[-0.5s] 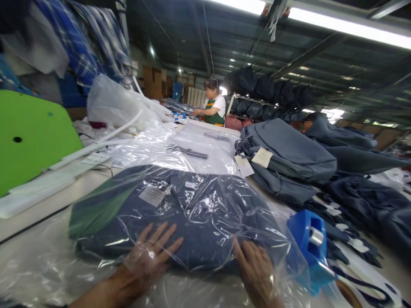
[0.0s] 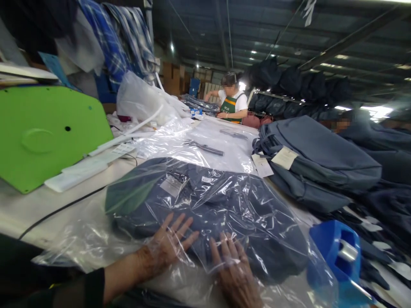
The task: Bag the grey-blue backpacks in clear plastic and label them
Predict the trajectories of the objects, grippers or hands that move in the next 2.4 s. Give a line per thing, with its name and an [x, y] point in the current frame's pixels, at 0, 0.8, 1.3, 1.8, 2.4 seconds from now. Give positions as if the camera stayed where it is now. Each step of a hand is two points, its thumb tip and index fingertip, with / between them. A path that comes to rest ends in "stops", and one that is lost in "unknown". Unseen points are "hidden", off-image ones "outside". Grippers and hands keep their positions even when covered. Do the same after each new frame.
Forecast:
clear plastic bag: [193, 233] [200, 231] [199, 239] stops
left hand: [187, 254]/[196, 234] [186, 247]/[198, 234] [189, 250]/[189, 228] [156, 292]/[169, 281] [166, 257]/[176, 256]
right hand: [223, 260]/[213, 240] [200, 260]/[191, 249] [198, 257]/[188, 240] [199, 258]/[188, 242] [182, 276]/[187, 246]

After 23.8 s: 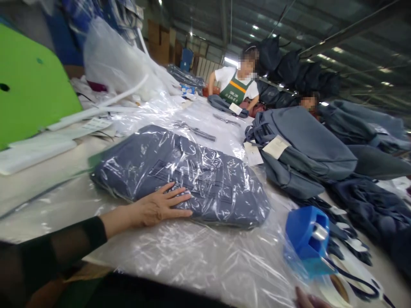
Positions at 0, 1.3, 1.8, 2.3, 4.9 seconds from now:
grey-blue backpack: [183, 177] [163, 171] [182, 178] [190, 180] [191, 180]
clear plastic bag: [173, 210] [162, 200] [169, 209] [176, 209] [181, 194]
left hand: [170, 209]/[189, 213] [172, 216]/[188, 214] [174, 215]/[190, 214] [174, 220]/[190, 215] [171, 214]/[188, 203]

